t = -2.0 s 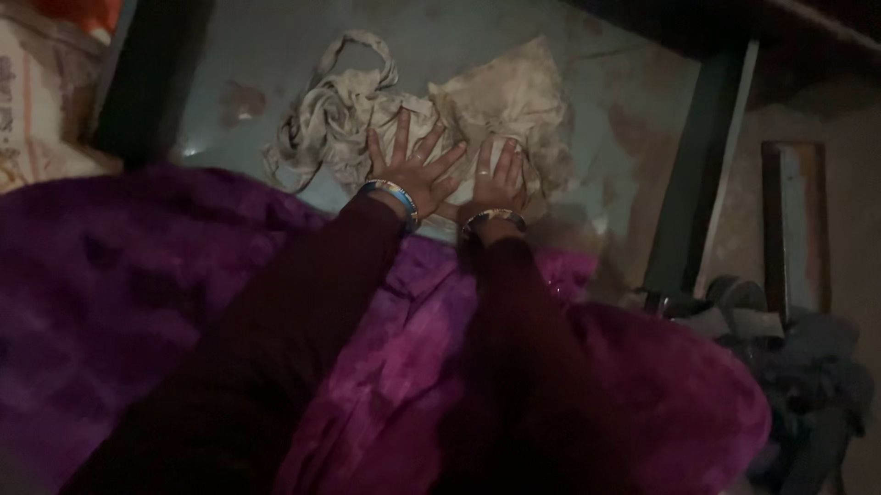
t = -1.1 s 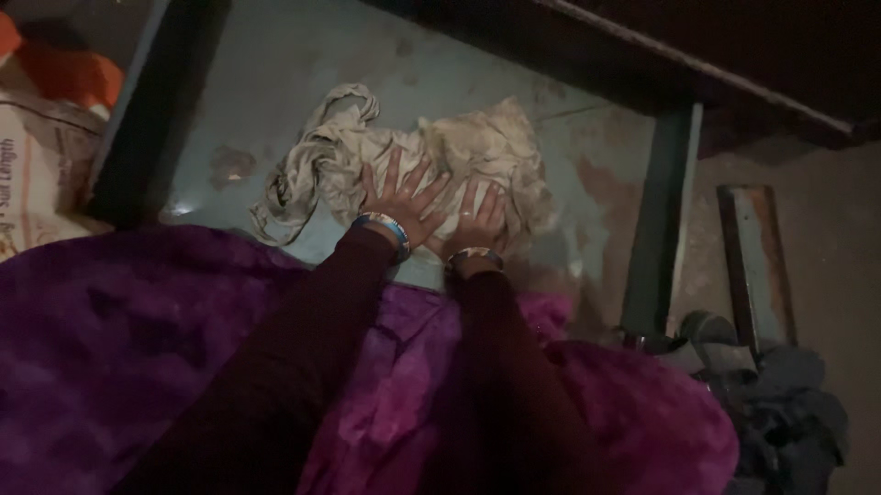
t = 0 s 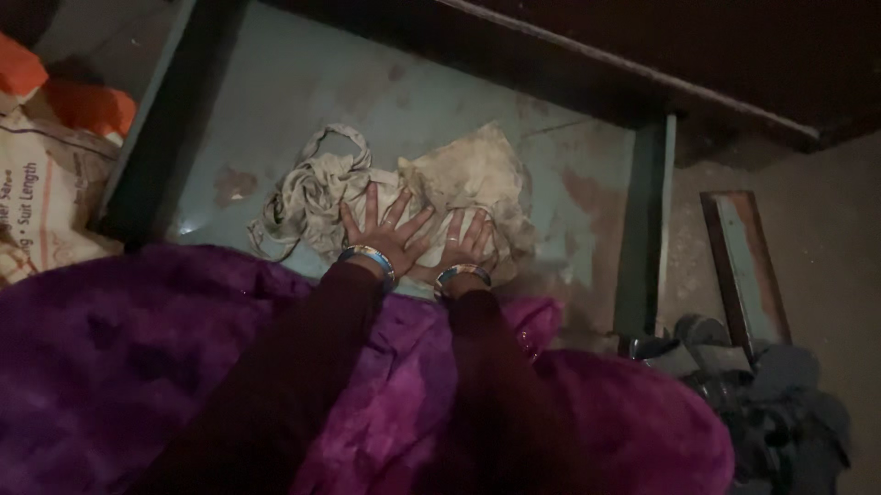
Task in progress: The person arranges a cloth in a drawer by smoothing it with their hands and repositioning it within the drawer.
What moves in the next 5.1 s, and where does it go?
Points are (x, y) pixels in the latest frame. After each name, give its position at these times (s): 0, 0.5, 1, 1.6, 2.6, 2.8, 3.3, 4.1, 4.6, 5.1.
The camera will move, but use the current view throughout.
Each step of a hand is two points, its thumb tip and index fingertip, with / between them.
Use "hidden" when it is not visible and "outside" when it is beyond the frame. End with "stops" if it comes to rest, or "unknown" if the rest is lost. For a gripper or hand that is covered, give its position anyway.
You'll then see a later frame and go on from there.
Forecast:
dirty off-white cloth: (405, 199) (402, 193) (403, 202) (414, 215) (401, 190) (398, 200) (408, 210) (404, 201) (405, 207) (417, 218)
left hand: (428, 245)/(428, 209) (434, 231)/(433, 193) (430, 253)/(426, 207) (421, 269)/(416, 230) (419, 222)/(419, 185) (413, 249)/(413, 210) (403, 249)/(400, 223) (398, 205)/(380, 161) (403, 248)/(391, 197) (384, 264)/(365, 222)
right hand: (404, 275)/(459, 208) (406, 258)/(464, 193) (408, 270)/(460, 217) (413, 280)/(435, 233) (416, 234)/(446, 196) (410, 261)/(439, 220) (428, 260)/(452, 236) (425, 233)/(479, 204) (417, 263)/(465, 226) (475, 260)/(505, 255)

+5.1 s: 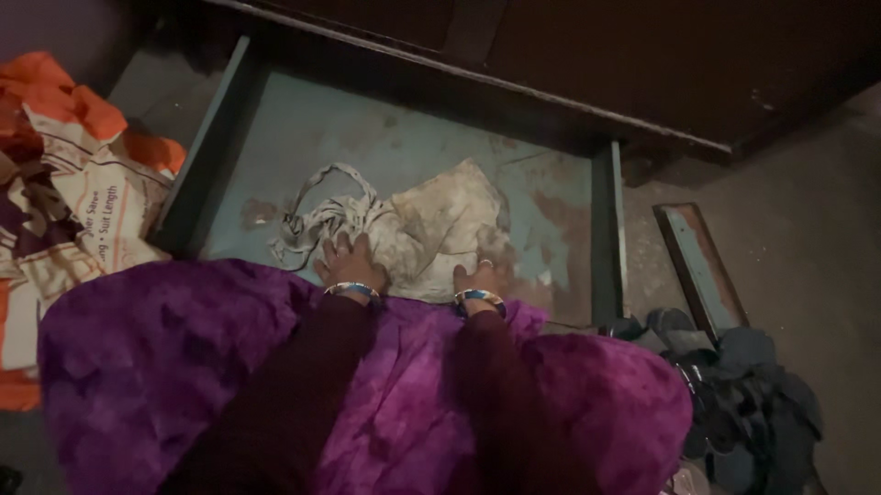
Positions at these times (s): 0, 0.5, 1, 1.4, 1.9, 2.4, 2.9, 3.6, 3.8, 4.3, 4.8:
dirty off-white cloth: (406, 234) (403, 239) (438, 225) (430, 212) (407, 237) (398, 252) (411, 258) (438, 110) (427, 151) (405, 201) (401, 219)
left hand: (381, 271)/(364, 238) (372, 283)/(373, 272) (374, 196)/(369, 193) (390, 125)/(379, 90) (385, 263)/(394, 225) (368, 294)/(379, 263) (358, 278)/(368, 249) (302, 1)/outside (321, 114)/(322, 116) (353, 266)/(368, 231) (343, 271)/(352, 260)
right hand: (457, 267)/(483, 264) (459, 294)/(461, 280) (522, 216)/(524, 192) (541, 177)/(563, 154) (385, 302)/(403, 258) (421, 298)/(406, 283) (488, 238)/(487, 229) (581, 109)/(575, 117) (543, 196)/(544, 193) (466, 294)/(461, 257) (470, 295)/(460, 280)

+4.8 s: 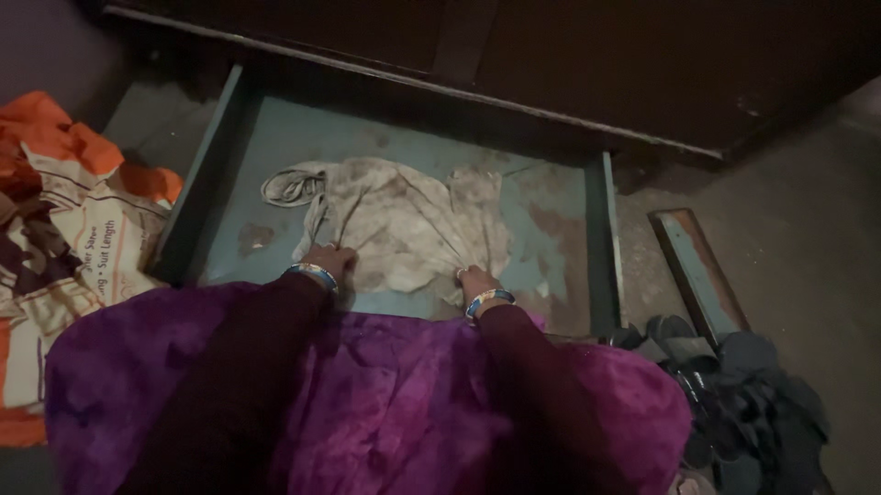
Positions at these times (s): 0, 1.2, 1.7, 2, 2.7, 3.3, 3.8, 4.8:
dirty off-white cloth: (399, 223) (417, 229) (408, 235) (406, 252) (415, 266) (411, 247) (408, 255) (421, 161)
left hand: (344, 275)/(352, 264) (390, 232)/(393, 200) (403, 299)/(396, 256) (373, 322)/(389, 291) (378, 203)/(379, 210) (399, 307)/(393, 277) (378, 304)/(378, 297) (300, 55)/(305, 45)
right hand: (469, 296)/(460, 281) (462, 257)/(468, 210) (435, 300)/(445, 258) (437, 321)/(444, 284) (456, 260)/(485, 212) (435, 323)/(441, 279) (451, 270)/(454, 273) (557, 144)/(560, 137)

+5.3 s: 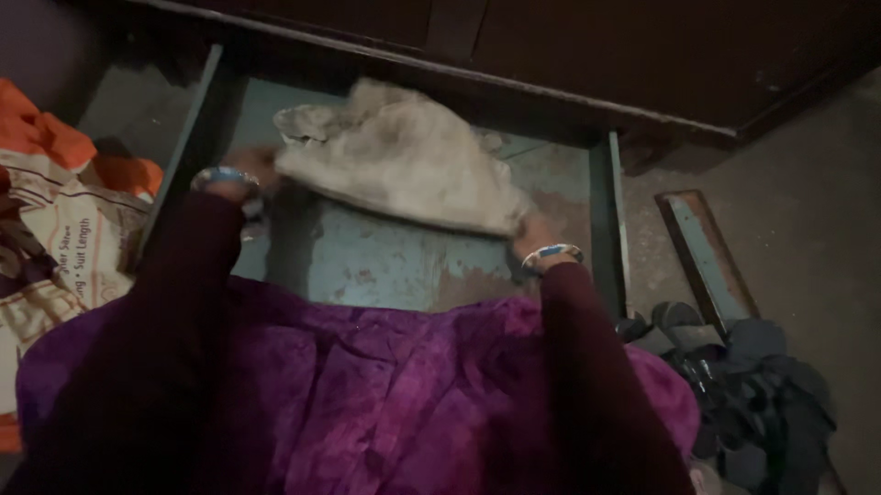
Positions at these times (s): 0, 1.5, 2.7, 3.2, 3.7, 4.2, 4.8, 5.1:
dirty off-white cloth: (402, 162) (423, 137) (421, 163) (421, 207) (421, 226) (417, 223) (421, 206) (414, 204)
left hand: (291, 160)/(282, 146) (437, 140)/(421, 107) (416, 199)/(408, 173) (410, 253)/(397, 222) (411, 279)/(402, 232) (420, 268)/(419, 230) (427, 241)/(426, 202) (424, 236)/(412, 199)
right hand: (513, 240)/(508, 223) (438, 164)/(464, 133) (415, 217)/(450, 182) (408, 270)/(442, 229) (408, 303)/(441, 248) (412, 306)/(439, 228) (411, 287)/(441, 217) (409, 282)/(443, 216)

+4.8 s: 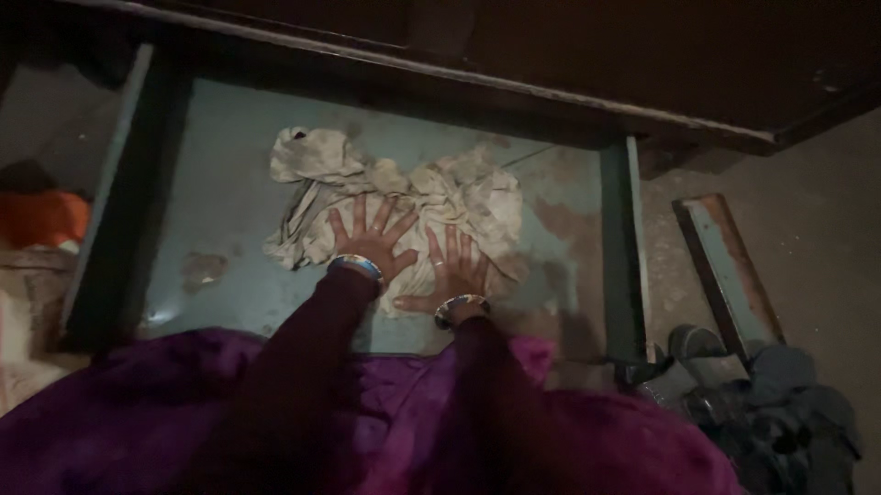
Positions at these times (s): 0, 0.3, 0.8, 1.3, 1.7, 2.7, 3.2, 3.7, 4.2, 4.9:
dirty off-white cloth: (406, 217) (399, 216) (319, 231) (269, 221) (263, 166) (326, 113) (456, 129) (513, 175) (506, 214) (473, 249)
left hand: (415, 258)/(412, 212) (411, 253)/(396, 211) (299, 256)/(265, 225) (256, 227)/(219, 203) (262, 173)/(234, 139) (346, 109)/(337, 75) (487, 133)/(485, 98) (533, 206)/(540, 177) (520, 257)/(518, 224) (466, 332)/(462, 281)
right hand: (399, 310)/(430, 228) (397, 302)/(431, 227) (322, 320)/(354, 239) (301, 293)/(285, 216) (283, 252)/(278, 162) (337, 177)/(358, 102) (462, 183)/(506, 127) (511, 219)/(551, 201) (494, 281)/(515, 251) (450, 298)/(491, 258)

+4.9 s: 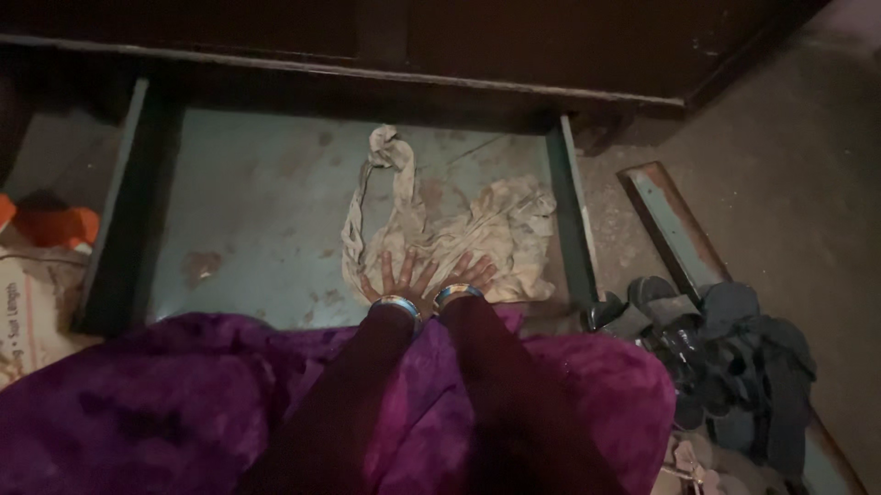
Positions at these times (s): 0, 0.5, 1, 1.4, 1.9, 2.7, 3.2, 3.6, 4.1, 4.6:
left hand: (444, 307)/(437, 264) (437, 302)/(425, 266) (435, 299)/(425, 264) (437, 307)/(426, 264) (436, 304)/(426, 264) (437, 305)/(426, 265) (434, 293)/(424, 264) (434, 297)/(425, 265) (434, 293)/(422, 266) (426, 294)/(419, 263)
right hand: (433, 290)/(466, 250) (426, 298)/(463, 254) (425, 299)/(463, 253) (423, 297)/(462, 253) (423, 302)/(464, 252) (420, 301)/(465, 253) (420, 301)/(464, 254) (421, 302)/(464, 254) (424, 294)/(462, 253) (431, 310)/(463, 269)

